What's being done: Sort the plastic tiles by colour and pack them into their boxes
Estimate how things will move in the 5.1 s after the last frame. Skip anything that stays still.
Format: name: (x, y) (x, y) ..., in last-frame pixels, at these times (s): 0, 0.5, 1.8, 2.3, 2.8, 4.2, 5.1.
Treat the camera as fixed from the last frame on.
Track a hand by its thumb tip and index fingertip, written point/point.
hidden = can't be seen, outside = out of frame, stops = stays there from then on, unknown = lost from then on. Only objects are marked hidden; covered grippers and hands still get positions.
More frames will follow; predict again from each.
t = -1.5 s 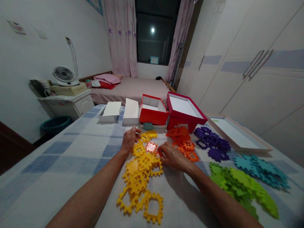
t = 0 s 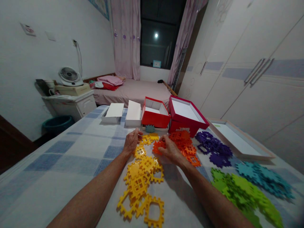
pile of yellow plastic tiles: (142, 176) (142, 176) (142, 174) (147, 177) (151, 168) (150, 161) (150, 161)
bunch of teal plastic tiles: hidden hidden hidden hidden hidden (278, 179) outside
left hand: (139, 128)/(143, 135) (142, 131)/(145, 133) (153, 140)/(154, 140) outside/(152, 177) (157, 165)/(159, 149) (152, 139)/(153, 140) (152, 144)/(154, 141)
right hand: (162, 147)/(160, 142) (156, 133)/(158, 131) unknown

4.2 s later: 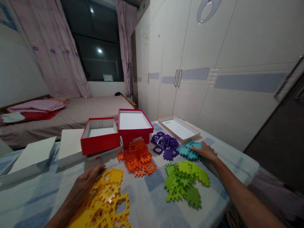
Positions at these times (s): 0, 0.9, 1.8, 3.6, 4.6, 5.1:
bunch of teal plastic tiles: (199, 150) (208, 148) (178, 131) hidden hidden hidden
bunch of teal plastic tiles: hidden hidden hidden hidden (214, 138) (178, 129)
left hand: (99, 169)/(105, 168) (99, 175)/(105, 169) (99, 173)/(105, 170) (99, 171)/(106, 170) stops
right hand: (190, 146)/(201, 142) (211, 138)/(215, 142) unknown

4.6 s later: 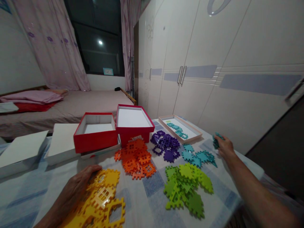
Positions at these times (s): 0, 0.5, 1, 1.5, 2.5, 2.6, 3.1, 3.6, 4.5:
bunch of teal plastic tiles: (217, 141) (179, 129) hidden hidden hidden hidden hidden hidden hidden
bunch of teal plastic tiles: hidden (188, 152) (187, 150) (192, 147) (181, 131) hidden hidden hidden hidden
bunch of teal plastic tiles: (206, 157) (206, 157) (206, 157) (206, 157) (198, 158) (201, 158) (205, 146) (184, 130) hidden
magenta box lid: (134, 118) (134, 118) (134, 118) (134, 118) (134, 118) (134, 118) (134, 118) (134, 118) (189, 113)
right hand: (212, 135)/(213, 132) (188, 137)/(191, 134) (186, 154)/(186, 147) (192, 148)/(192, 145) (196, 158)/(197, 151) (197, 158)/(198, 154) (197, 140)/(200, 140) (161, 127)/(160, 120) (194, 121)/(193, 119)

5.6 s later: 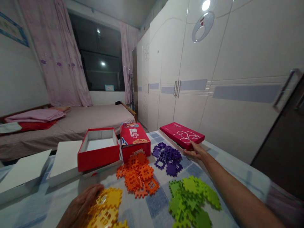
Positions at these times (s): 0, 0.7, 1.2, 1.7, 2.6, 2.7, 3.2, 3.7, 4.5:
magenta box lid: (181, 134) (180, 135) (178, 135) (174, 137) stops
left hand: (96, 197)/(103, 190) (97, 194)/(103, 190) (99, 191)/(103, 190) stops
right hand: (189, 141)/(186, 145) (189, 141)/(186, 148) (188, 140)/(187, 147) (202, 155)/(204, 151) (133, 146)/(132, 138) (134, 143)/(133, 138) (155, 144)/(155, 137) (138, 146)/(140, 136) (156, 135)/(157, 136)

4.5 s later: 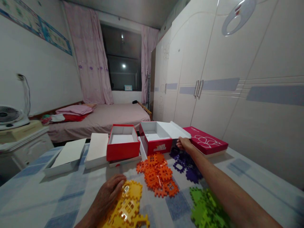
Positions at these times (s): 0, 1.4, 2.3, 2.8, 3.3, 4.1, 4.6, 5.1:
bunch of purple plastic tiles: hidden (182, 136) (153, 138) (153, 138) (153, 138) hidden hidden hidden
bunch of purple plastic tiles: hidden hidden (186, 161) (185, 160) (186, 140) (151, 135) stops
bunch of purple plastic tiles: hidden hidden hidden hidden (197, 178) (197, 178) (198, 176) (211, 168)
right hand: (175, 136)/(176, 137) (176, 135)/(180, 133) (182, 166)/(184, 152) (185, 162)/(184, 159) (188, 138)/(188, 139) (180, 150)/(181, 149) (190, 176)/(191, 168) (204, 160)/(207, 165)

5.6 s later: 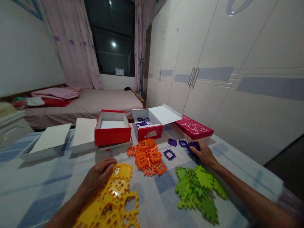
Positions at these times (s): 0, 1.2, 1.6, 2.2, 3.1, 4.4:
red printed box with hinged lid: (147, 125) (147, 125) (147, 125) (147, 125) (146, 125) (170, 130)
bunch of purple plastic tiles: (193, 147) (143, 121) (143, 121) (143, 121) hidden hidden
bunch of purple plastic tiles: hidden (173, 146) (176, 143) (173, 143) (143, 121) hidden
right hand: (191, 145)/(193, 144) (174, 146)/(173, 146) (180, 146)/(180, 143) (173, 140)/(173, 140) (157, 134)/(154, 126) (186, 136)/(184, 134)

